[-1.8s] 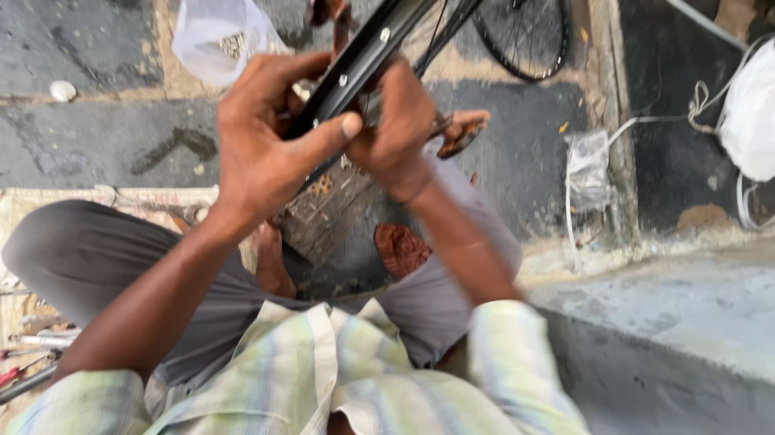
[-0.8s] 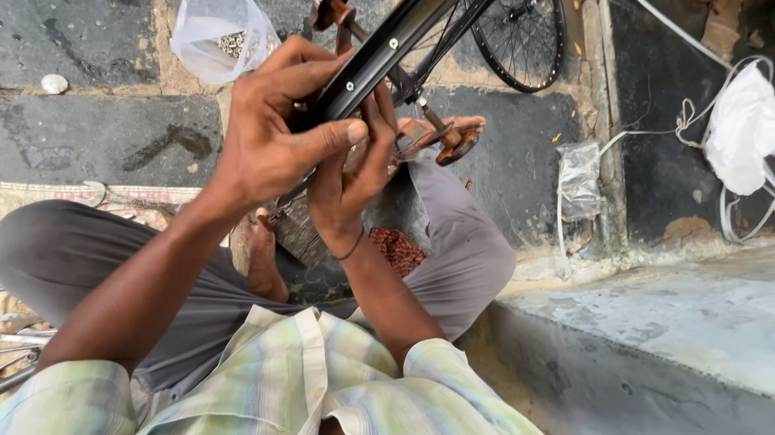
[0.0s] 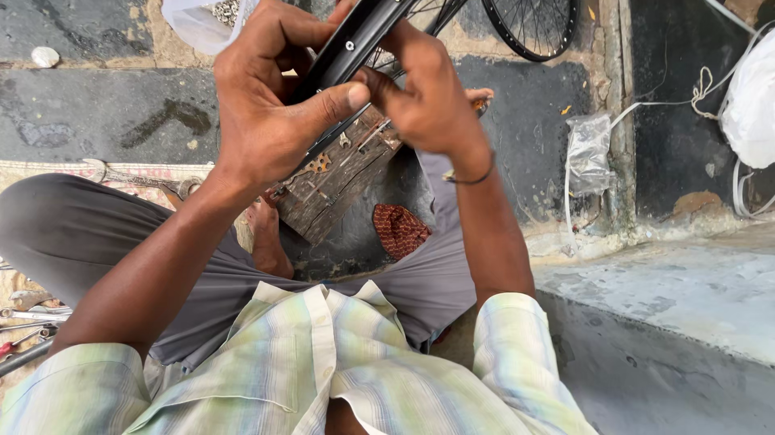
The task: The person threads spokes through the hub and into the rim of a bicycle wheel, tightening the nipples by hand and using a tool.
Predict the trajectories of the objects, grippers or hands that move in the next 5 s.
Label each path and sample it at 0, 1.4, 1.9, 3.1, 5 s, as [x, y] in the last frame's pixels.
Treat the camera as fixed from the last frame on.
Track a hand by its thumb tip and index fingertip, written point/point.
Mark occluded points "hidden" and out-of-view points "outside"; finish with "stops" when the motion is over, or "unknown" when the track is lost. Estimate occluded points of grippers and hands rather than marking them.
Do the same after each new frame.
black spoked bicycle wheel: [363, 36] [355, 55] [352, 51] [348, 54] [350, 47]
round silver spoke wrench: hidden [384, 71] [388, 69] [369, 119] [358, 109]
left hand: [366, 93]/[340, 48] [361, 96]/[335, 31] [350, 125]/[315, 28] [361, 113]/[348, 30] [349, 82]/[328, 29]
right hand: [350, 82]/[340, 37] [332, 76]/[363, 29] [401, 92]/[420, 61] [358, 86]/[381, 63] [335, 90]/[361, 48]

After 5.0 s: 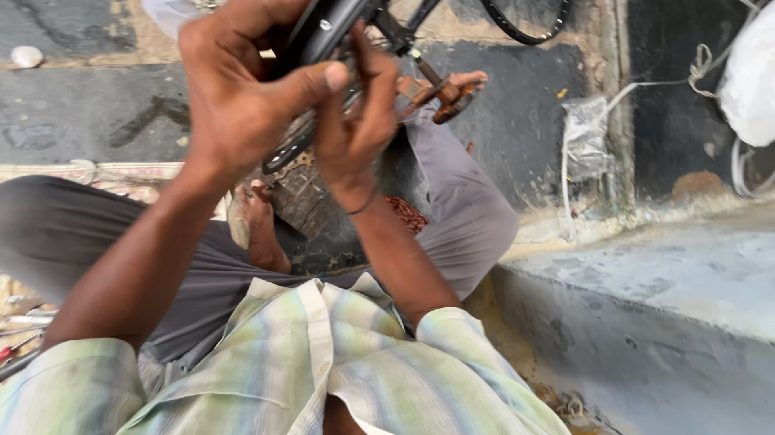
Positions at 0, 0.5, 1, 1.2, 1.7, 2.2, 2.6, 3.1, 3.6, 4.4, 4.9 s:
black spoked bicycle wheel: [339, 30] [344, 117] [297, 120] [292, 121] [293, 118] [294, 116] [313, 117] [314, 111] [297, 111] [338, 65] [336, 67]
left hand: [339, 67]/[317, 12] [336, 101]/[339, 92] [252, 149]/[250, 151] [287, 174]/[275, 156] [297, 166]/[276, 143] [299, 166]/[279, 146] [280, 122]/[261, 119] [309, 124]/[294, 114] [287, 161]/[268, 150] [335, 108]/[305, 56] [338, 99]/[301, 44]
right hand: [326, 77]/[353, 34] [414, 115]/[410, 110] [348, 134]/[371, 158] [345, 128]/[369, 155] [342, 128]/[367, 151] [343, 127]/[365, 152] [346, 126]/[367, 152] [345, 124]/[368, 149] [347, 130]/[370, 142] [321, 95]/[335, 43] [363, 53]/[360, 42]

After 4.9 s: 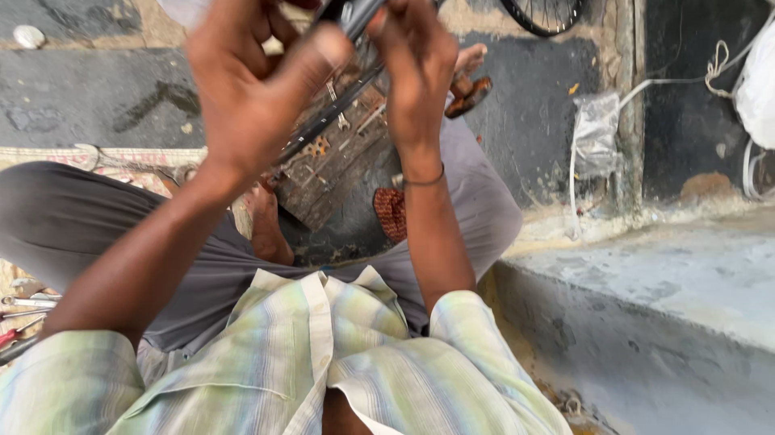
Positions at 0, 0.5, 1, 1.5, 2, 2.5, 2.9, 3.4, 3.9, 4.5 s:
black spoked bicycle wheel: [345, 36] [347, 28] [358, 35] [355, 33] [353, 33] [342, 60] [336, 45] [362, 20] [378, 17] [367, 33]
round silver spoke wrench: hidden hidden [380, 58] [389, 47] [397, 33] [407, 18] [378, 36] [365, 60] [375, 55] [356, 66]
left hand: [347, 71]/[308, 10] [358, 73]/outside [363, 83]/[330, 8] [368, 83]/outside [369, 81]/[340, 13] [344, 37]/[333, 37] [291, 13]/[312, 20] [318, 19]/[336, 0] [320, 45]/[344, 14] [326, 61]/[313, 68]
right hand: [374, 23]/[371, 12] [368, 33]/outside [327, 54]/[373, 8] [367, 42]/[388, 8] [341, 50]/[367, 7] [397, 22]/outside [358, 52]/[392, 13] [348, 67]/[376, 46] [375, 70]/[383, 39] [339, 81]/[347, 47]

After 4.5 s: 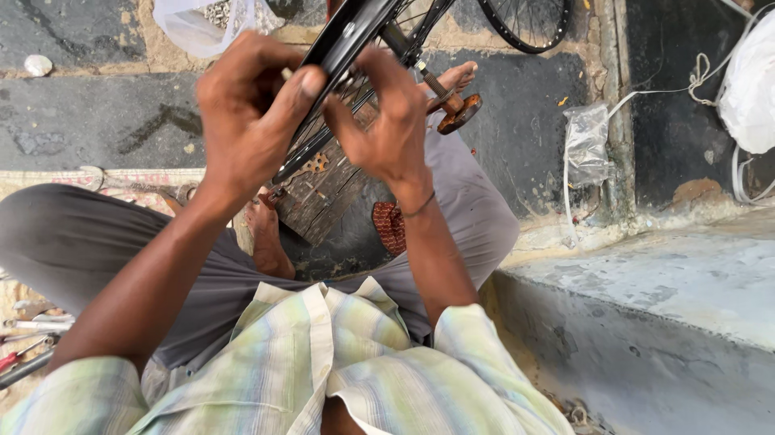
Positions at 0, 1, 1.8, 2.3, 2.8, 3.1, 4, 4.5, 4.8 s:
black spoked bicycle wheel: [357, 48] [330, 56] [316, 92] [312, 96] [304, 107] [301, 110] [284, 113] [288, 112] [280, 122]
round silver spoke wrench: [348, 80] [342, 73] [352, 44] [350, 46] hidden hidden [278, 176] [283, 175] [296, 169]
left hand: [318, 76]/[306, 83] [290, 51]/[304, 42] [309, 31]/[315, 64] [320, 27]/[324, 49] unknown
right hand: [331, 95]/[339, 62] [331, 81]/[358, 40] [350, 55]/[349, 18] [346, 68]/[350, 26] [453, 59]/[448, 61] [422, 160]/[413, 159] [261, 171]/[279, 172] [266, 169]/[286, 178] [269, 161]/[297, 177]

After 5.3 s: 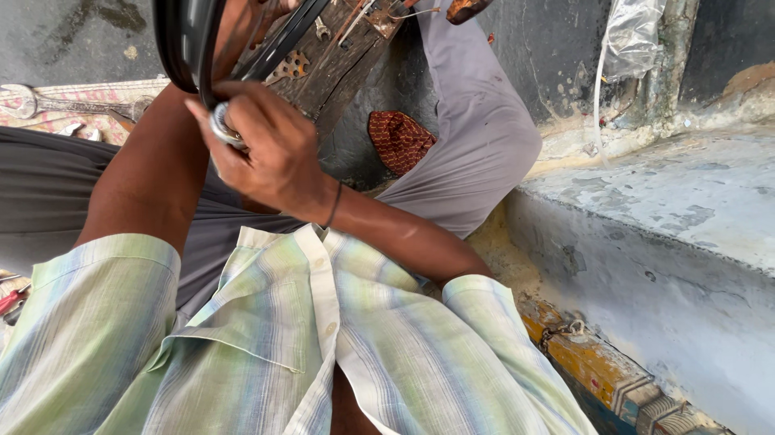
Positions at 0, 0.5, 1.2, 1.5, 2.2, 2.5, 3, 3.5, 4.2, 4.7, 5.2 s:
black spoked bicycle wheel: [230, 36] [234, 43] [228, 25] outside outside outside outside outside outside outside outside
round silver spoke wrench: [226, 126] [255, 134] [239, 25] [303, 10] outside outside outside hidden hidden hidden outside
left hand: [279, 4]/[263, 14] outside/[260, 16] [217, 141]/[122, 28] [277, 77]/outside [271, 57]/outside [266, 16]/outside [293, 70]/outside [297, 86]/outside [301, 47]/outside [313, 41]/outside [283, 50]/outside
right hand: [203, 107]/[234, 117] [239, 136]/[258, 133] [252, 81]/[236, 3] [237, 26]/outside outside outside [316, 1]/outside [307, 4]/outside outside outside outside

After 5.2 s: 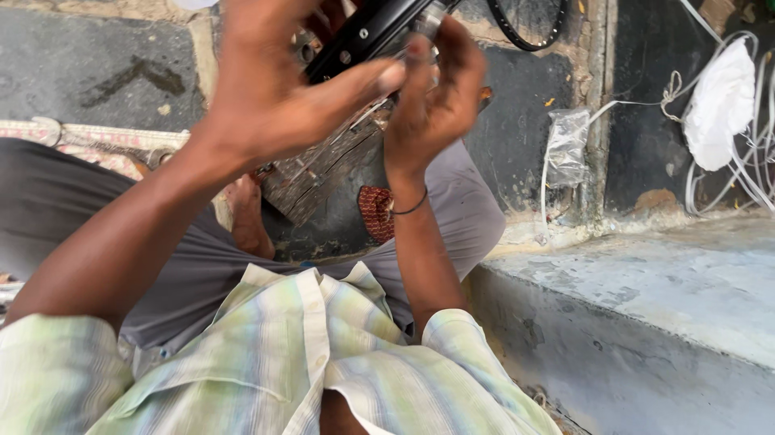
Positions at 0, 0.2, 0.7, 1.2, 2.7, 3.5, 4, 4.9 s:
black spoked bicycle wheel: [369, 36] [370, 28] [386, 33] [406, 3] [341, 88] [280, 99] [281, 98] [281, 92]
round silver spoke wrench: [426, 27] [403, 30] hidden hidden [448, 63] [287, 151] [276, 153] [304, 156]
left hand: [384, 77]/[354, 7] [380, 73]/[356, 2] [383, 86]/[372, 12] [383, 76]/outside [304, 73]/[322, 59] [276, 117]/[283, 88] [275, 95]/[291, 88] [297, 90]/[314, 78]
right hand: [418, 58]/[435, 35] [406, 48]/[411, 13] [360, 85]/[398, 50] [360, 56]/[369, 12] [469, 78]/[464, 75] [269, 159]/[287, 147] [252, 148]/[278, 156] [277, 137]/[308, 157]

